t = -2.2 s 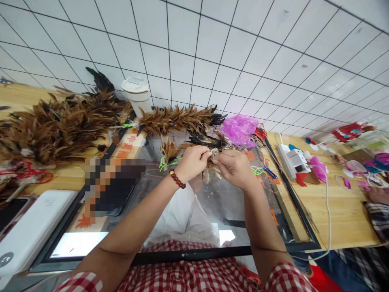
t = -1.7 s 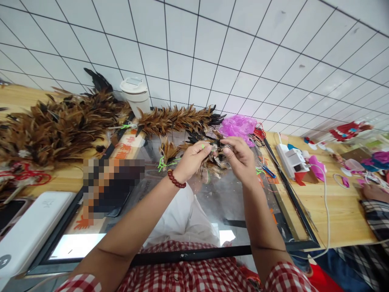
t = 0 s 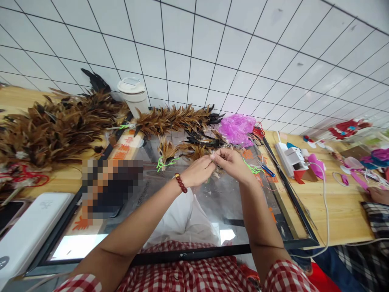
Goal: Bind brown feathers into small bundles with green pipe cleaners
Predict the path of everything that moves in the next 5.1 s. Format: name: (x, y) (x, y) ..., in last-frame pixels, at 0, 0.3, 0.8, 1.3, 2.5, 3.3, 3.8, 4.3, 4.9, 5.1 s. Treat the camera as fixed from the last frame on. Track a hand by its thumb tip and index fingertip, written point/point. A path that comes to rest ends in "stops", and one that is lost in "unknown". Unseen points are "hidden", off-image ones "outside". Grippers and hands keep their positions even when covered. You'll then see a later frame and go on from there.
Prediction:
brown feather bundle tied with green pipe cleaner: (214, 163) (214, 163) (214, 162) (212, 159) (202, 146) (206, 150) (252, 153) (252, 138) (154, 149) (147, 150)
left hand: (214, 162)/(214, 168) (212, 158)/(210, 166) (211, 156)/(209, 165) (211, 153)/(212, 158) (202, 139)/(205, 141) (201, 139)/(204, 142) (202, 142)/(202, 145) (188, 134)/(187, 137) (134, 108)/(137, 108) (128, 107)/(132, 108)
right hand: (211, 156)/(215, 162) (213, 155)/(212, 157) (216, 153)/(215, 151) (219, 153)/(216, 156) (206, 139)/(206, 139) (207, 154)/(209, 154) (260, 149)/(259, 147) (255, 142)/(259, 140) (157, 161)/(155, 161) (177, 154)/(172, 149)

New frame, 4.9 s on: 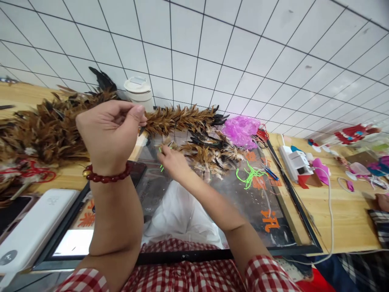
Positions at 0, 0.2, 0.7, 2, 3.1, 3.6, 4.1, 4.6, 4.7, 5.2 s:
small bunch of loose brown feathers: hidden hidden hidden (203, 137) (213, 149) (211, 148) (205, 142) (210, 145) (210, 145) (197, 137)
left hand: (142, 108)/(145, 109) (136, 107)/(140, 108) (194, 130)/(196, 132) (207, 143)/(205, 145) (215, 155)/(213, 155) (215, 155)/(211, 156) (211, 150)/(208, 153) (212, 154)/(213, 154) (212, 154)/(213, 155) (202, 144)/(201, 145)
right hand: (161, 161)/(158, 161) (181, 154)/(176, 150) (209, 162)/(211, 163) (220, 150)/(222, 153) (212, 154)/(213, 153) (217, 155)/(216, 157) (221, 160)/(224, 162) (213, 153)/(214, 153) (212, 153)/(214, 153) (211, 164)/(207, 163)

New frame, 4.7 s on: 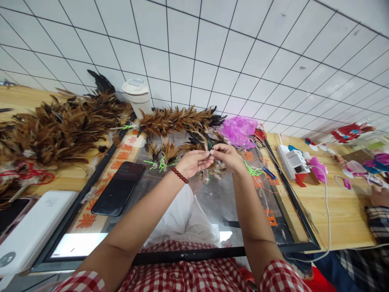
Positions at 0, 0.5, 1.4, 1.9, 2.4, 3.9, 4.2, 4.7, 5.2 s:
small bunch of loose brown feathers: (208, 145) (195, 137) (209, 150) (203, 145) (200, 140) (210, 146) (195, 135) (198, 138) (208, 149)
left hand: (210, 154)/(210, 154) (200, 144)/(199, 145) (211, 156)/(208, 157) (207, 151)/(204, 154) (204, 148)/(202, 150) (213, 155)/(212, 157) (198, 141)/(199, 141) (205, 146)/(203, 148) (210, 156)/(209, 158)
right hand: (210, 152)/(211, 152) (210, 164)/(205, 163) (213, 154)/(209, 155) (221, 151)/(218, 150) (211, 152)/(211, 155) (208, 149)/(211, 152) (209, 159)/(210, 158) (214, 158)/(212, 160) (214, 157)/(210, 159)

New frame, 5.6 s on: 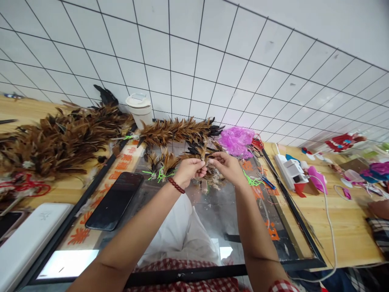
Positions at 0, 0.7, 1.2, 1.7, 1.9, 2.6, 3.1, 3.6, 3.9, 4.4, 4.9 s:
small bunch of loose brown feathers: (202, 154) (203, 155) (189, 143) (197, 150) (202, 154) (193, 145) (197, 151) (201, 154) (203, 154) (200, 151) (208, 161)
left hand: (208, 162)/(206, 166) (207, 161)/(207, 162) (193, 149)/(193, 150) (201, 155)/(201, 157) (208, 159)/(206, 163) (200, 151)/(200, 154) (201, 157)/(203, 159) (206, 161)/(206, 164) (207, 163)/(208, 166) (205, 156)/(204, 160) (214, 168)/(208, 175)
right hand: (210, 161)/(210, 157) (204, 168)/(206, 150) (208, 170)/(207, 170) (209, 160)/(211, 162) (208, 158)/(211, 161) (207, 172)/(210, 174) (209, 160)/(213, 163) (207, 160)/(213, 163) (208, 159)/(214, 162) (216, 152)/(215, 151) (210, 177)/(208, 170)

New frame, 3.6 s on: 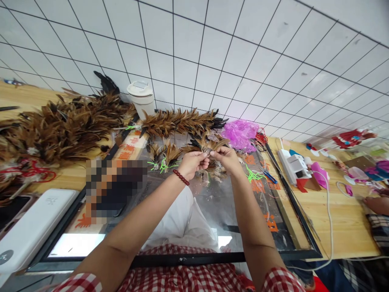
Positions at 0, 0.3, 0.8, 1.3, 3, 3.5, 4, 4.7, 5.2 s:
small bunch of loose brown feathers: (204, 147) (206, 146) (202, 143) (211, 154) (205, 146) (208, 146) (206, 147) (184, 133) (195, 138)
left hand: (209, 154)/(208, 157) (210, 156)/(210, 159) (207, 149)/(206, 153) (217, 161)/(211, 167) (211, 152)/(211, 154) (213, 157)/(211, 160) (211, 157)/(212, 157) (192, 139)/(192, 138) (200, 146)/(201, 146)
right hand: (210, 153)/(216, 156) (210, 151)/(216, 155) (219, 145)/(218, 144) (213, 169)/(211, 162) (206, 161)/(211, 140) (212, 151)/(212, 157) (209, 156)/(212, 152) (208, 176)/(206, 178) (209, 156)/(208, 158)

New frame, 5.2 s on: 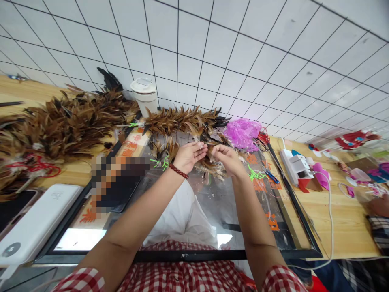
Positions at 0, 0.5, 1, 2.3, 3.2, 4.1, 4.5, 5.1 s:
small bunch of loose brown feathers: (197, 136) (208, 142) (188, 132) (206, 143) (203, 137) (210, 146) (204, 142) (208, 144)
left hand: (202, 144)/(203, 144) (212, 151)/(212, 152) (195, 138)/(195, 138) (208, 148)/(209, 149) (207, 145)/(206, 148) (214, 152)/(212, 154) (210, 148)/(208, 151) (214, 153)/(212, 155)
right hand: (211, 154)/(211, 156) (214, 146)/(214, 148) (207, 168)/(205, 169) (213, 153)/(209, 154) (220, 162)/(222, 165) (215, 148)/(216, 152) (205, 161)/(211, 151) (215, 153)/(211, 153)

